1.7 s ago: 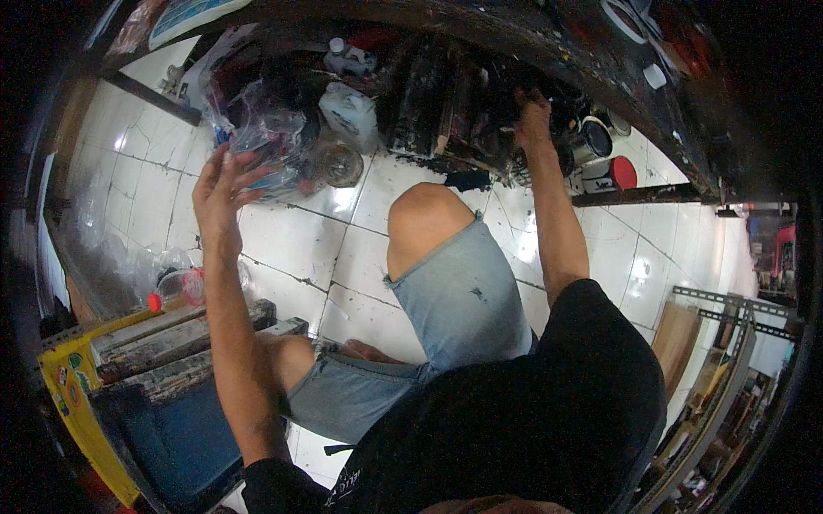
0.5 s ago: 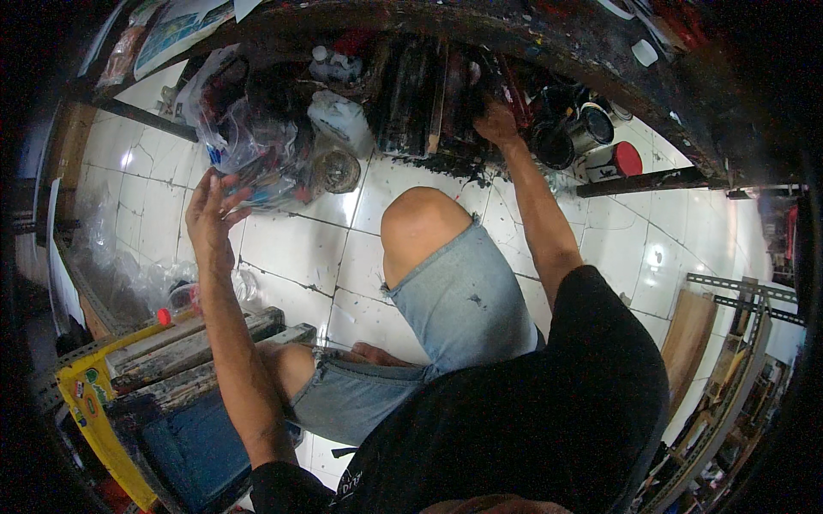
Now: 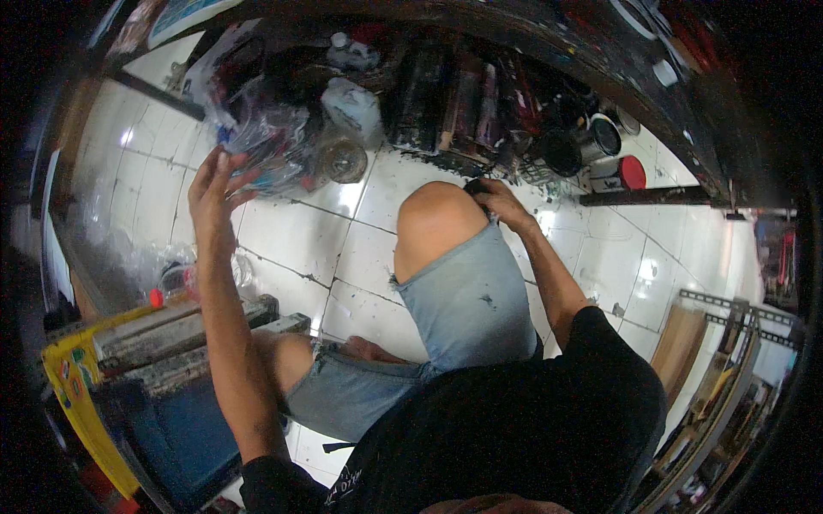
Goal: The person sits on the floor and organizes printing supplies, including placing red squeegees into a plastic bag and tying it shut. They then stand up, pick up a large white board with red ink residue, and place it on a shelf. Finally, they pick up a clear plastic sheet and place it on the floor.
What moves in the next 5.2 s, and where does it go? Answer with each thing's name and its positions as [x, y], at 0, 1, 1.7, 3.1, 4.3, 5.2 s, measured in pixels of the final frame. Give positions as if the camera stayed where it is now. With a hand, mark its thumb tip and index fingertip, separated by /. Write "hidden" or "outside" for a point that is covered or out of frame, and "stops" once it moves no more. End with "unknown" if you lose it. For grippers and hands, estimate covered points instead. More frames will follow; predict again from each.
clear plastic bag of rags: [261, 128] [245, 130] [237, 150] stops
small dark rag: [477, 189] [279, 18] hidden hidden hidden hidden
left hand: [226, 155]/[223, 150] [215, 137]/[206, 127] [207, 174]/[193, 158] [208, 179]/[199, 165] [195, 181]/[182, 173] [196, 172]/[182, 166]
right hand: [474, 198]/[475, 181] outside/[275, 1] [197, 108]/[205, 79] [215, 90]/[209, 80] outside [206, 87]/[213, 64]

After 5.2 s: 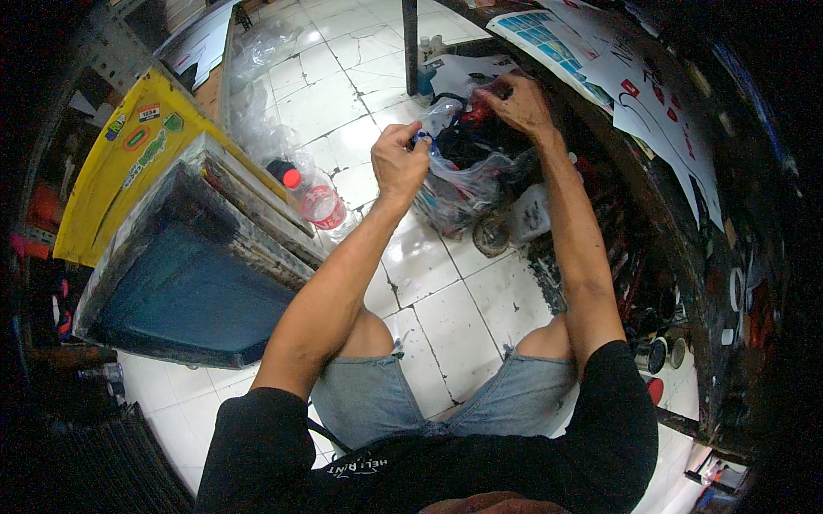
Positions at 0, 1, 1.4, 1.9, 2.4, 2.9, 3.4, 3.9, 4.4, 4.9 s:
clear plastic bag of rags: [465, 164] [457, 167] [465, 150] [455, 170] [466, 172] [464, 160] [451, 182] [444, 173] [444, 180] [433, 185]
thin dark fabric strip: hidden hidden hidden hidden hidden hidden [453, 135] [486, 100] [457, 124] [508, 80]
left hand: [426, 141]/[420, 124] [389, 127]/[367, 121] [394, 114]/[380, 97] [439, 135]/[442, 101] [470, 184]/[460, 138] [438, 137]/[434, 138] [467, 173]/[450, 132] [446, 140]/[435, 131] [457, 161]/[443, 127] [418, 136]/[420, 132]
right hand: [481, 95]/[493, 83] [503, 137]/[528, 134] [535, 93]/[539, 96] [437, 161]/[434, 146] [448, 153]/[448, 137] [524, 142]/[537, 119] [454, 144]/[444, 137] [495, 109]/[486, 95] [449, 135]/[447, 131] [495, 87]/[498, 88]

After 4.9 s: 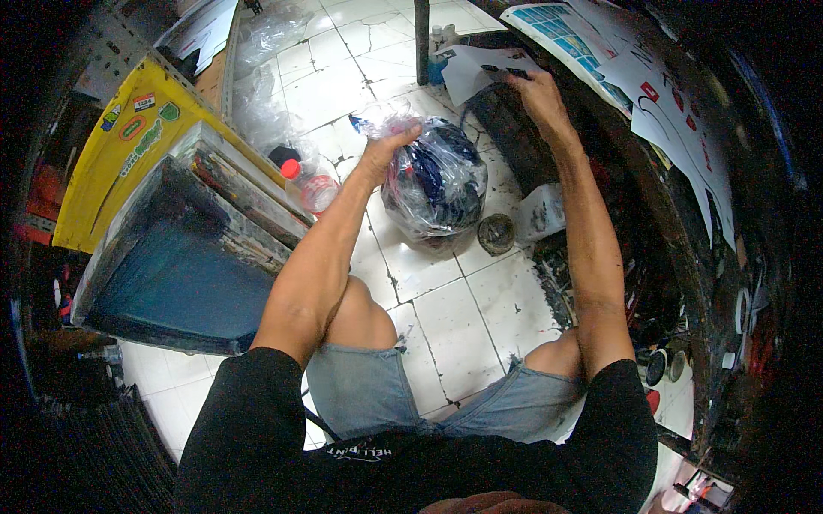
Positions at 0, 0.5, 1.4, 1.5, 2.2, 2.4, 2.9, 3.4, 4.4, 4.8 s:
thin dark fabric strip: [513, 73] [435, 125] [441, 123] [443, 126] [460, 134] [448, 150] [420, 137] [424, 126] [455, 128] [442, 130]
left hand: [418, 129]/[420, 125] [419, 120]/[420, 114] [443, 134]/[417, 118] [445, 135]/[418, 119] [466, 106]/[427, 118] [461, 130]/[430, 126] [423, 134]/[423, 136] [398, 137]/[400, 125] [453, 142]/[445, 111] [454, 146]/[452, 119]
right hand: [500, 80]/[502, 81] [430, 130]/[424, 123] [446, 123]/[447, 122] [448, 125]/[449, 123] [453, 144]/[457, 138] [444, 163]/[445, 158] [426, 140]/[422, 140] [423, 131]/[416, 128] [445, 131]/[441, 128] [438, 144]/[440, 125]

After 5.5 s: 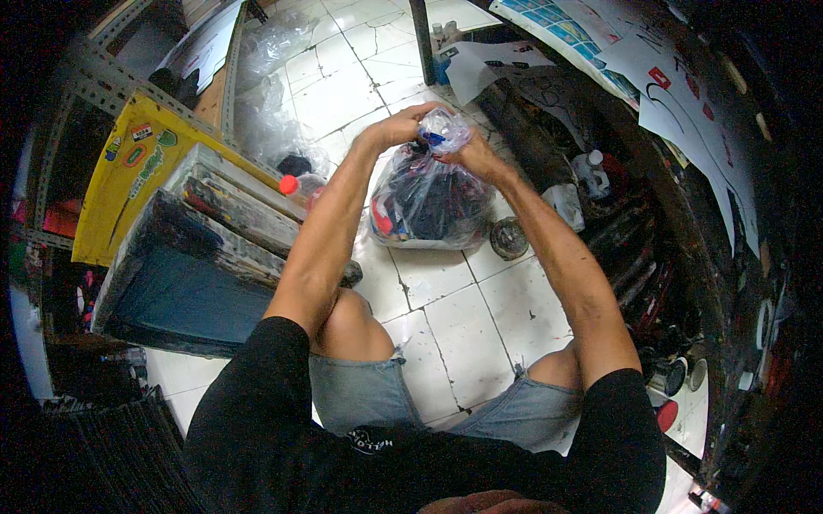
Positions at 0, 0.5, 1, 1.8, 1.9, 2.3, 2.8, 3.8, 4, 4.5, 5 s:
clear plastic bag of rags: [431, 193] [435, 189] [443, 189] [447, 182] stops
thin dark fabric strip: [422, 139] [429, 130] [442, 129] [463, 127] [458, 127] [451, 133] [451, 126] [463, 136] [455, 130] [451, 122] [457, 131]
left hand: [437, 136]/[450, 124] [429, 142]/[430, 136] [474, 151]/[480, 149] [462, 119]/[449, 122] [460, 113]/[447, 122] [455, 110]/[441, 128] [445, 123]/[447, 122] [440, 135]/[438, 132] [445, 141]/[443, 132] [446, 139]/[443, 128] [453, 132]/[449, 127]
right hand: [436, 158]/[433, 143] [450, 140]/[451, 127] [453, 134]/[460, 126] [458, 137]/[467, 128] [455, 134]/[464, 131] [464, 124]/[461, 126] [470, 112]/[464, 118] [461, 143]/[453, 128] [468, 120]/[457, 110] [457, 119]/[459, 113] [461, 134]/[461, 133]

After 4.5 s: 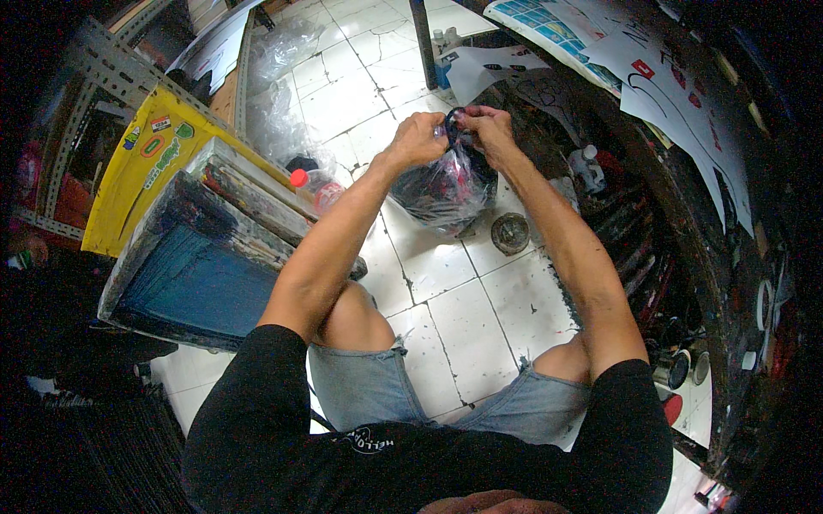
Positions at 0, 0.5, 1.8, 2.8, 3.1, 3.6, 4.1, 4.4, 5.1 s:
thin dark fabric strip: [453, 121] [458, 130] [456, 139] [442, 154] [447, 122] [462, 92] [460, 106] [464, 103] [463, 120]
left hand: [447, 138]/[445, 127] [454, 130]/[450, 126] [447, 117]/[443, 122] [371, 91]/[374, 95] [428, 68]/[430, 76] [461, 83]/[454, 79] [460, 121]/[460, 95] [457, 124]/[461, 94] [454, 111]/[466, 76]
right hand: [458, 118]/[459, 112] [462, 133]/[462, 132] [461, 144]/[463, 145] [472, 177]/[479, 177] [490, 131]/[483, 132] [456, 116]/[452, 117] [469, 114]/[464, 118] [469, 115]/[466, 119] [466, 121]/[469, 119]

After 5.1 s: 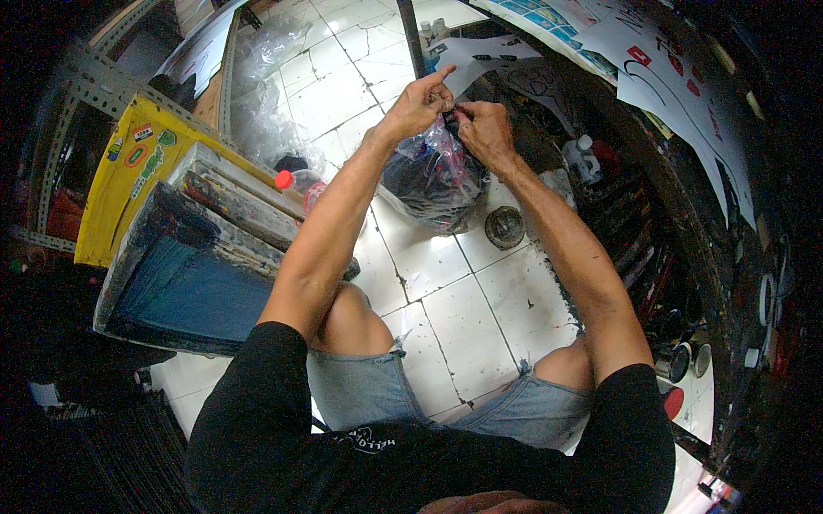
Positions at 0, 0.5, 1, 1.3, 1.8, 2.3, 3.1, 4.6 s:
clear plastic bag of rags: [435, 173] [437, 173] [435, 166] [428, 160] [481, 130] [473, 164] [484, 157] hidden
left hand: [444, 104]/[455, 67] [453, 112]/[451, 106] [422, 93]/[413, 90] [413, 81]/[402, 85] [422, 64]/[401, 55] [461, 135]/[441, 108] [455, 61]/[471, 80] unknown
right hand: [456, 113]/[460, 111] [467, 109]/[465, 110] [475, 138]/[480, 141] [446, 164]/[467, 108] [483, 113]/[506, 107] [477, 126]/[494, 112] [472, 93]/[488, 81] unknown

